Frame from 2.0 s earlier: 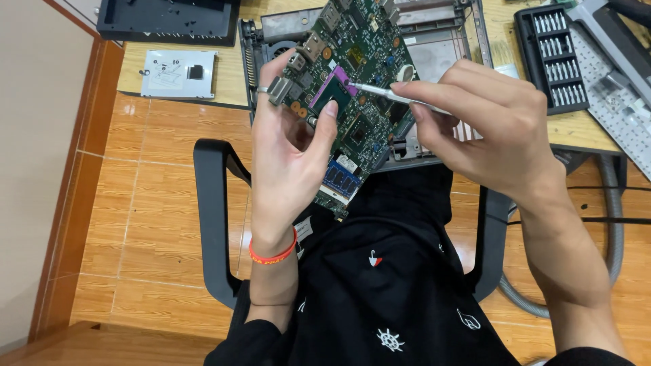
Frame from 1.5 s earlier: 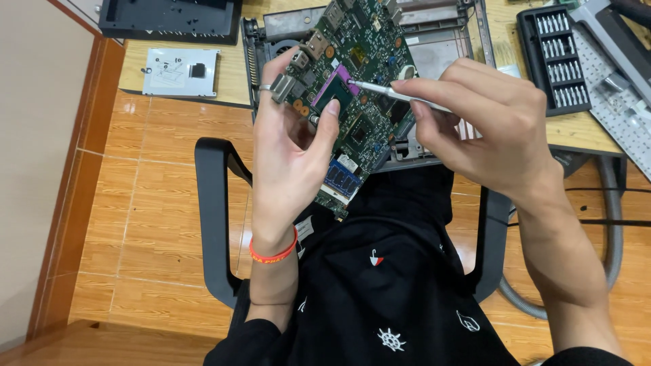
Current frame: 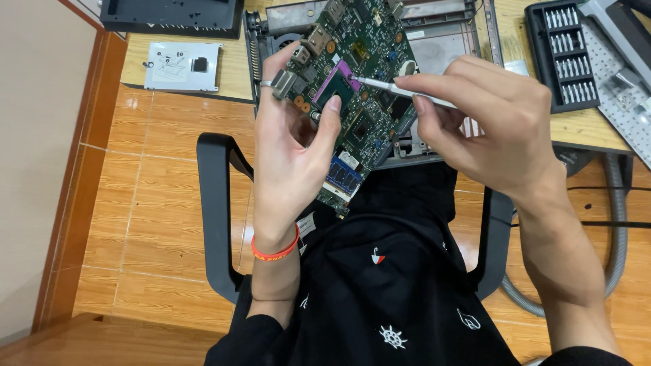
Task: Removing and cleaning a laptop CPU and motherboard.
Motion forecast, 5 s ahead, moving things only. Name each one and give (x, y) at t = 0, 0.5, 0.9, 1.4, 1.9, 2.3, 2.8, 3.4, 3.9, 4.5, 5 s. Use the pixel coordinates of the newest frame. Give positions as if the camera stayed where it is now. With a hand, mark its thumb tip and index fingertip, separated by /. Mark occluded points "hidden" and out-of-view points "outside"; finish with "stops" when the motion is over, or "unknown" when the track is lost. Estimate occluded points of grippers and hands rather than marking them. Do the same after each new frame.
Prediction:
silver precision screwdriver: (420, 96) (415, 103) (418, 102) (423, 88) (423, 85) (420, 89) (426, 84) (430, 79) (428, 77) (426, 86) (430, 86)
right hand: (418, 92)/(404, 79) (411, 101)/(395, 83) (408, 103)/(394, 80) (397, 96)/(399, 73) (394, 92)/(398, 75) (392, 94)/(395, 76) (399, 84)/(400, 73) (407, 82)/(407, 67) stops

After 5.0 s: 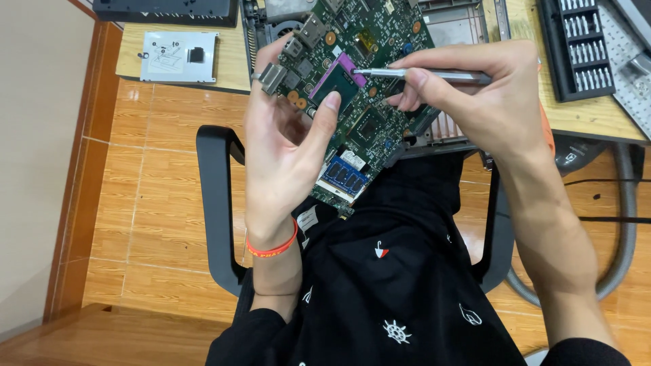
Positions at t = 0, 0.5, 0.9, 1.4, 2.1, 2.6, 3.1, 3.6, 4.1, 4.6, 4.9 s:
green laptop motherboard: (357, 96) (360, 97) (360, 98) (360, 102) (359, 96) (323, 37) (348, 34) stops
silver precision screwdriver: (430, 75) (434, 77) (434, 79) (435, 90) (473, 135) (460, 127) (470, 138) (601, 89) (612, 35) (650, 37) (582, 83)
black screwdriver bit case: (577, 45) (577, 45) (577, 45) (577, 45) (577, 45) (577, 45) (577, 45) (577, 45) (569, 40) (574, 59) (513, 84)
small silver screwdriver bit: (362, 71) (365, 73) (366, 74) (392, 92) (454, 156) (403, 124) (412, 125) (412, 117) (458, 138) (464, 122) (499, 117)
square green CPU chip: (337, 87) (339, 89) (339, 89) (339, 93) (335, 83) (293, 13) (313, 23) stops
left hand: (338, 96)/(305, 47) (341, 98)/(311, 53) (340, 97)/(308, 50) (340, 103)/(306, 55) (333, 90)/(298, 34) (285, 16)/outside (407, 120)/(414, 91) (399, 121)/(413, 106) (437, 144)/(450, 127) (451, 129)/(457, 104) (480, 125)/(491, 105)
right hand: (411, 71)/(397, 63) (415, 73)/(404, 69) (416, 73)/(406, 72) (442, 82)/(424, 98) (488, 129)/(458, 134) (454, 131)/(442, 118) (459, 138)/(453, 119) (592, 88)/(578, 73) (540, 80)/(593, 49) (539, 100)/(625, 42) (479, 140)/(562, 63)

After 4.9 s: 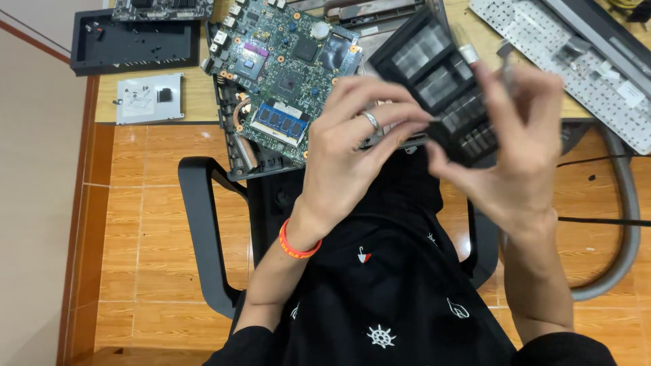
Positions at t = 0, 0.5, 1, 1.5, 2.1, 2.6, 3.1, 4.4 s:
silver precision screwdriver: (507, 76) (457, 112) (449, 114) (446, 114) (441, 125) (444, 137) (483, 99) (436, 131)
black screwdriver bit case: (446, 86) (405, 125) (400, 133) (400, 139) (392, 144) (393, 149) (399, 138) (387, 149)
small silver screwdriver bit: (431, 121) (415, 120) hidden hidden hidden hidden hidden hidden
left hand: (418, 130)/(421, 111) (406, 128)/(402, 109) (398, 133)/(387, 114) (412, 137)/(377, 74) (397, 139)/(371, 93) (395, 137)/(362, 110) (379, 122)/(369, 96) (372, 137)/(337, 81)
right hand: (431, 142)/(480, 63) (409, 175)/(431, 97) (406, 182)/(423, 108) (401, 188)/(421, 106) (397, 196)/(413, 118) (398, 193)/(408, 129) (425, 161)/(445, 107) (405, 139)/(407, 127)

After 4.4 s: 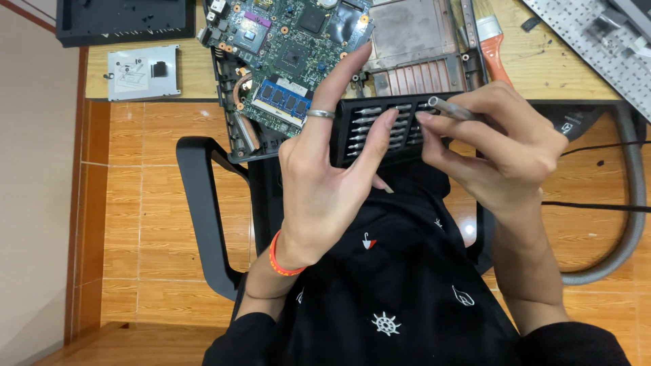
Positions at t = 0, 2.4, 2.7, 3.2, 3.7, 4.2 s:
silver precision screwdriver: (460, 113) outside outside (527, 64) (472, 114) (479, 117)
black screwdriver bit case: (407, 130) (537, 19) (535, 7) stops
small silver screwdriver bit: hidden (547, 71) (521, 78) (476, 91) (418, 87) (420, 85)
left hand: (391, 117)/(355, 51) outside (529, 89)/(547, 46) (460, 103)/(467, 80) (409, 78)/(415, 65) (412, 88)/(416, 76)
right hand: (425, 120)/(429, 107) (574, 58)/(576, 52) (564, 53)/(571, 49) (512, 94)/(492, 88) (473, 137)/(453, 131) (494, 130)/(470, 139)

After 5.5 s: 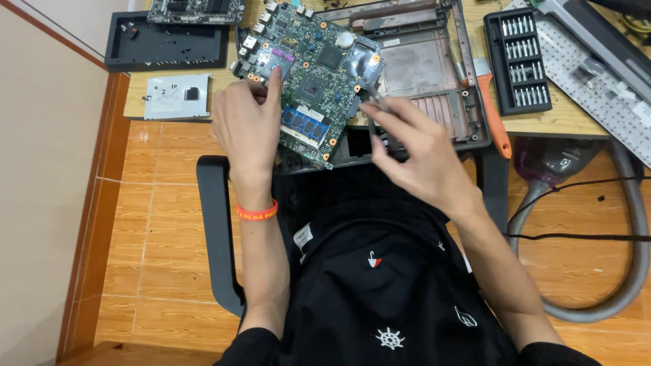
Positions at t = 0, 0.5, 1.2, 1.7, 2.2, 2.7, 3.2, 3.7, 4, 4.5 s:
green laptop motherboard: (308, 74) (304, 63) (346, 92) (390, 117) (391, 122) stops
silver precision screwdriver: (384, 108) (393, 114) (442, 61) (460, 63) (452, 75) (439, 77) (432, 50) stops
square green CPU chip: (276, 65) (274, 41) (319, 61) (371, 87) (374, 93) stops
left hand: (280, 70)/(266, 102) (280, 66)/(264, 64) (314, 93)/(290, 52) (360, 114)/(346, 71) (364, 120)/(349, 77) (363, 118)/(349, 77) (364, 117)/(352, 81) stops
right hand: (374, 141)/(365, 106) (382, 130)/(368, 97) (424, 59)/(416, 50) (450, 67)/(437, 66) (442, 73)/(430, 76) (423, 74)/(414, 76) (427, 55)/(418, 61) (426, 57)/(416, 60) (428, 58)/(418, 65) (414, 64)/(406, 65)

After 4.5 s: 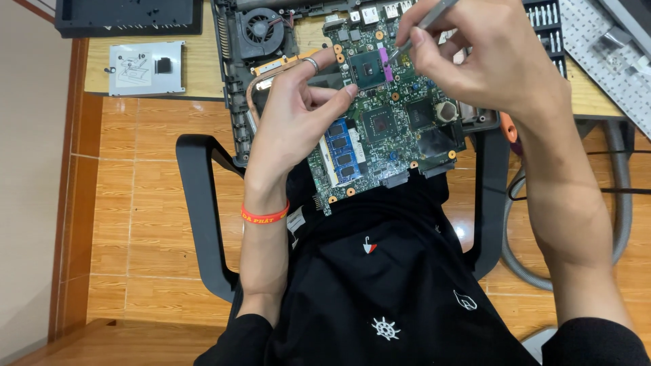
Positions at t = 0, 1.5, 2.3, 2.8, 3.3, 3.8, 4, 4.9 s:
silver precision screwdriver: (434, 13) (390, 29) (370, 44) (377, 52) (385, 44) (366, 29) (363, 30) (369, 39)
small silver screwdriver bit: (393, 57) (348, 10) (323, 41) (328, 25) (330, 33) (328, 34) (328, 33) (332, 36)
square green CPU chip: (367, 68) (368, 66) (368, 70) (366, 65) (364, 55) (368, 44) (368, 43) (374, 35)
left hand: (355, 92)/(342, 51) (353, 87)/(344, 44) (354, 88)/(346, 56) (351, 84)/(341, 51) stops
right hand: (416, 30)/(405, 31) (399, 78)/(396, 45) (377, 92)/(368, 54) (378, 76)/(369, 52) (383, 54)/(372, 44) (387, 34)/(376, 29) (386, 34)/(375, 29) (394, 25)/(383, 18)

